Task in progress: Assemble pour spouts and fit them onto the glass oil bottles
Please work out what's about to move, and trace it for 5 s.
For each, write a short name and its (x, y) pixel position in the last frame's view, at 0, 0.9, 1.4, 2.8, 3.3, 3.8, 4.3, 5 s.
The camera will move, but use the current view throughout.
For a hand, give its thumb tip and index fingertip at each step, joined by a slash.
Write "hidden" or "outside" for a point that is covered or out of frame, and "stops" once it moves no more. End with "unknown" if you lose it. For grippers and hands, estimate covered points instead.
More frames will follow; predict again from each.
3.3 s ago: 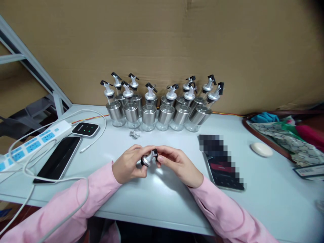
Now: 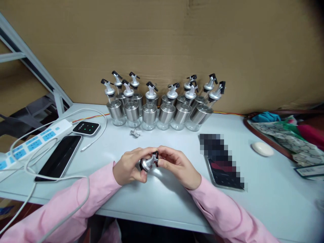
silver pour spout with black lever: (149, 163) (152, 165) (174, 151) (174, 152) (172, 151) (179, 151) (184, 150) (189, 147)
black round spout stopper: hidden hidden (128, 160) (136, 144) stops
left hand: (149, 168)/(157, 150) (149, 169)/(159, 153) (123, 164)/(137, 158) (131, 144)/(140, 144) (133, 144)/(139, 145) (134, 139)/(127, 149) (150, 76)/(147, 59) (156, 79)/(155, 64)
right hand: (157, 162)/(153, 158) (161, 158)/(156, 157) (168, 150)/(166, 151) (175, 154)/(168, 154) (173, 152)/(168, 152) (169, 146)/(176, 155) (175, 145)/(182, 154) (180, 142)/(186, 152)

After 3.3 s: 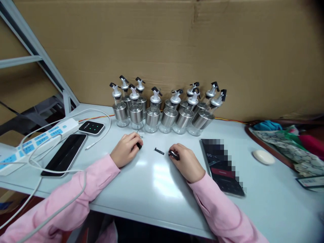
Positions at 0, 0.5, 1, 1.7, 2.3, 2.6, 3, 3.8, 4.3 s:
silver pour spout with black lever: (174, 155) (181, 155) (186, 154) (192, 151) (204, 144) (199, 144) (178, 137) (164, 146) (165, 153)
glass oil bottle with steel sleeve: hidden hidden hidden hidden (161, 119) (155, 161) (156, 159) (158, 164) (159, 166)
left hand: (137, 145)/(142, 147) (138, 140)/(130, 150) (157, 82)/(155, 67) (162, 85)/(161, 71) (172, 74)/(157, 57) (162, 157)/(153, 153) (164, 160)/(151, 142) (168, 165)/(154, 142) (169, 171)/(158, 152)
right hand: (174, 156)/(170, 156) (171, 149)/(178, 158) (177, 148)/(184, 158) (183, 145)/(188, 155) (198, 141)/(202, 134) (203, 142)/(201, 135) (194, 119)/(181, 121) (170, 134)/(158, 131) (171, 146)/(158, 140)

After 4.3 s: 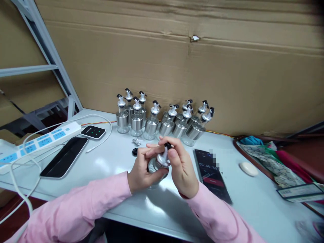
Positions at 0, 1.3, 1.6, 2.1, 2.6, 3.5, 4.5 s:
silver pour spout with black lever: (164, 156) (155, 112) (155, 107) stops
glass oil bottle with steel sleeve: (156, 170) (151, 130) (151, 125) stops
steel-sleeved glass oil bottle with spout: (151, 126) (154, 116) stops
silver spout body: (136, 142) hidden hidden hidden (136, 143) (154, 151) (157, 159)
left hand: (166, 173)/(157, 156) (143, 145)/(146, 142) (147, 145)/(148, 139) (140, 134)/(146, 133) (134, 142)/(140, 134) (149, 153)/(154, 146) (157, 170)/(156, 162)
right hand: (169, 150)/(159, 145) (150, 119)/(152, 108) (154, 124)/(155, 112) (170, 136)/(169, 132) (163, 162)/(160, 155) (161, 153)/(157, 144) (154, 164)/(160, 164)

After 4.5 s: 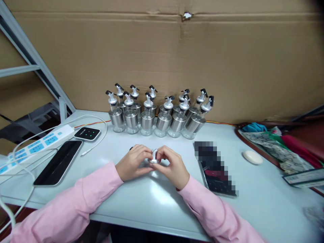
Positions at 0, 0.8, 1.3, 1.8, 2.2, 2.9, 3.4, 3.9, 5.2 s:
silver spout body: (154, 157) (157, 156) (157, 154) (157, 154) (157, 156) (170, 155) (162, 160) (164, 157) (161, 151)
black round spout stopper: (132, 148) (132, 148) (132, 148) (132, 148) (132, 148) (136, 149) (150, 154) (152, 154) (154, 156)
small black spout tip cap: hidden (164, 152) (164, 150) (162, 150) (164, 150) (171, 145) (164, 152) (167, 150) (169, 147)
left hand: (155, 168)/(153, 160) (154, 168)/(156, 157) (153, 166)/(156, 156) (153, 165)/(156, 156) (154, 167)/(157, 156) (133, 151)/(138, 149) (147, 157)/(151, 154) (149, 158)/(151, 156) (151, 159)/(151, 157)
right hand: (151, 162)/(157, 161) (164, 153)/(167, 155) (164, 152)/(165, 153) (163, 153)/(159, 149) (165, 148)/(155, 150) (170, 140)/(166, 149) (164, 149)/(158, 155) (168, 145)/(160, 152) (169, 145)/(163, 146)

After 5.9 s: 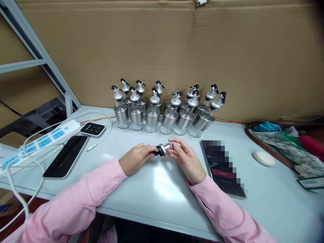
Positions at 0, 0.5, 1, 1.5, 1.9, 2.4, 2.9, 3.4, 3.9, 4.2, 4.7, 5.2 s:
silver spout body: (166, 147) (160, 148) (159, 149) (156, 151) (156, 151) (157, 153) (157, 154) (157, 158) (159, 152) (159, 149) (160, 152) (153, 156)
black round spout stopper: (159, 151) (158, 153) (160, 156) (157, 158) (156, 157) (158, 159) (157, 161) (157, 165) (160, 159) (158, 155) (159, 159) (155, 163)
small black spout tip cap: (172, 144) (163, 141) (160, 142) (156, 144) (156, 143) (155, 145) (156, 147) (157, 150) (159, 144) (163, 143) (164, 146) hidden
left hand: (153, 154)/(157, 152) (156, 158)/(159, 147) (157, 161)/(156, 155) (154, 164)/(153, 159) (153, 164)/(153, 159) (153, 166)/(153, 161) (152, 167)/(152, 164) (152, 168)/(150, 167) (154, 161)/(154, 157) (155, 158)/(155, 152) (158, 157)/(159, 153) (159, 156)/(154, 153)
right hand: (173, 143)/(169, 141) (159, 160)/(159, 146) (162, 164)/(157, 147) (160, 163)/(153, 149) (160, 164)/(154, 149) (163, 166)/(156, 153) (164, 167)/(157, 159) (164, 170)/(165, 168) (165, 162)/(163, 157) (162, 158)/(162, 156) (159, 161)/(160, 154) (164, 159)/(156, 153)

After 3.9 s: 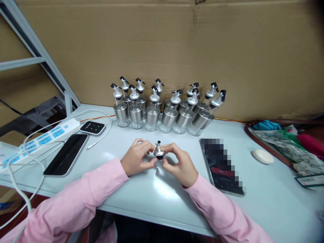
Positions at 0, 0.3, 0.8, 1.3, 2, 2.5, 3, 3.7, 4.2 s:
silver spout body: (158, 150) (159, 147) (160, 150) (153, 154) (154, 154) (155, 156) (155, 156) (159, 155) (165, 152)
black round spout stopper: (159, 157) (158, 153) (159, 157) (154, 161) (153, 160) (154, 162) (154, 162) (158, 161) (170, 156)
left hand: (154, 158)/(154, 155) (155, 155)/(155, 150) (158, 154)/(158, 151) (159, 154)/(154, 151) (157, 147)/(157, 148) (159, 153)/(156, 151) (159, 150)/(156, 151) (158, 147)/(156, 151) (158, 149)/(153, 152)
right hand: (165, 160)/(162, 155) (161, 156)/(162, 153) (159, 159)/(160, 152) (163, 157)/(156, 151) (168, 153)/(165, 156) (161, 151)/(163, 155) (161, 152)/(163, 156) (154, 161)/(161, 151) (163, 153)/(158, 146)

